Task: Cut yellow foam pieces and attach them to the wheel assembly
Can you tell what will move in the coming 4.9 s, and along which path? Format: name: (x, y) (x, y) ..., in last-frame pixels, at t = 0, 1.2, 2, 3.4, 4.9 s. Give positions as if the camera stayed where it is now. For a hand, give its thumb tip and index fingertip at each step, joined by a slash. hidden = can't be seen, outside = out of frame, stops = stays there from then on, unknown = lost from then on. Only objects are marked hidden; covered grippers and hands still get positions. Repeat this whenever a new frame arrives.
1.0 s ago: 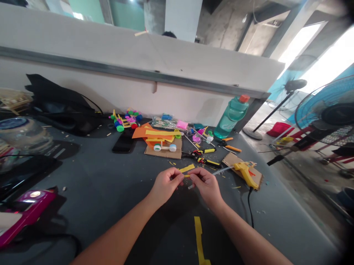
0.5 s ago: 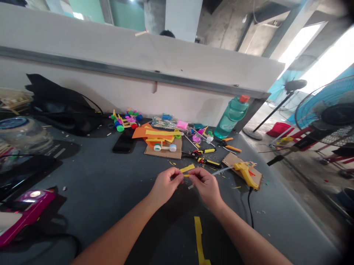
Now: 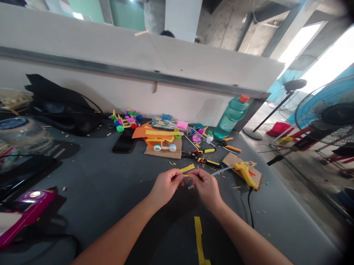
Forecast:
right hand: (191, 174)/(188, 175) (188, 177)/(187, 178) (186, 180)/(184, 182) (186, 180)/(186, 185) (184, 182)/(187, 186)

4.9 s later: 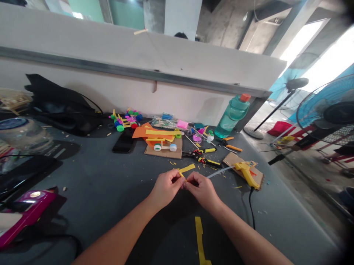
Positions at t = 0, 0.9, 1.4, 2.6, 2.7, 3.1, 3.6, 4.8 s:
small narrow yellow foam piece: (183, 176) (183, 176) (185, 174) (186, 173) (186, 175) (189, 176) (190, 176) (193, 175)
left hand: (184, 178)/(183, 185) (176, 167)/(178, 176) (180, 169)/(181, 170) (180, 169)/(179, 176) (184, 173)/(181, 178) (185, 176)/(184, 180) (185, 175)/(187, 181) (189, 177)/(186, 186)
right hand: (184, 182)/(187, 186) (187, 181)/(186, 189) (188, 179)/(187, 187) (188, 178)/(188, 184) (187, 179)/(188, 184) (188, 177)/(187, 178) (188, 177)/(187, 178) (190, 176)/(190, 178)

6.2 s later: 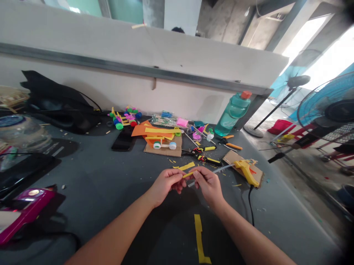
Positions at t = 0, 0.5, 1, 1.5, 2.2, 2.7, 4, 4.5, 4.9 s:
right hand: (194, 171)/(190, 174) (189, 175)/(189, 175) (193, 171)/(189, 174) (192, 171)/(189, 173) (192, 172)/(188, 173) (192, 172)/(190, 168) (188, 176)/(185, 174) stops

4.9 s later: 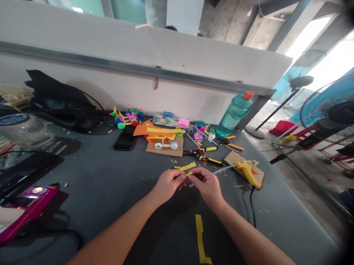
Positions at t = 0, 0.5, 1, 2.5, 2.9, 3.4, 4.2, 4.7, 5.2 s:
left hand: (188, 175)/(187, 184) (189, 177)/(188, 183) (188, 177)/(189, 183) (188, 177)/(188, 182) (188, 176)/(187, 181) (188, 179)/(187, 188) (175, 172)/(167, 159) (170, 162)/(169, 167) (172, 178)/(172, 175)

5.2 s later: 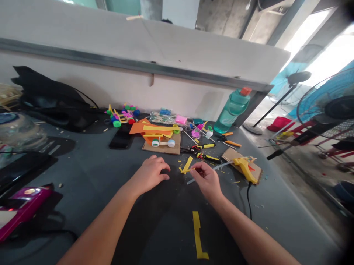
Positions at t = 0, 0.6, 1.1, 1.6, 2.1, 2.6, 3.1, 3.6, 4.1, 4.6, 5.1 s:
left hand: (170, 177)/(169, 173) (167, 168)/(167, 171) (167, 175)/(167, 175) (166, 168)/(168, 173) (177, 168)/(170, 179) (178, 171)/(178, 167) (178, 165)/(175, 165) (176, 162)/(174, 170) (184, 173)/(186, 176) (186, 176)/(187, 186) (186, 175)/(186, 182)
right hand: (192, 170)/(192, 172) (191, 171)/(191, 172) (191, 171)/(191, 173) (192, 169)/(191, 170) (191, 169)/(189, 170) (191, 170)/(189, 170) (192, 170)/(190, 169) (192, 170)/(190, 170) (192, 170)/(189, 170) (188, 175)/(186, 177) (193, 167)/(184, 175)

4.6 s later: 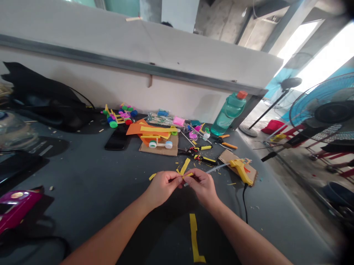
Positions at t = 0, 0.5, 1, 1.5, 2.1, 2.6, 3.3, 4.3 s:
small narrow yellow foam piece: (188, 175) (185, 174) (188, 172) (188, 173) (188, 172) (185, 174) (185, 175) (182, 169)
left hand: (183, 178)/(184, 188) (183, 176)/(183, 184) (183, 175)/(182, 183) (184, 176)/(184, 182) (183, 174)/(181, 181) (183, 175)/(181, 181) (182, 177)/(185, 174) (177, 168)/(179, 167)
right hand: (185, 177)/(183, 179) (191, 168)/(181, 177) (185, 174)/(184, 173) (185, 173)/(184, 174) (184, 176)/(184, 171) (190, 170)/(183, 174) (185, 177)/(182, 177) (190, 169)/(188, 174)

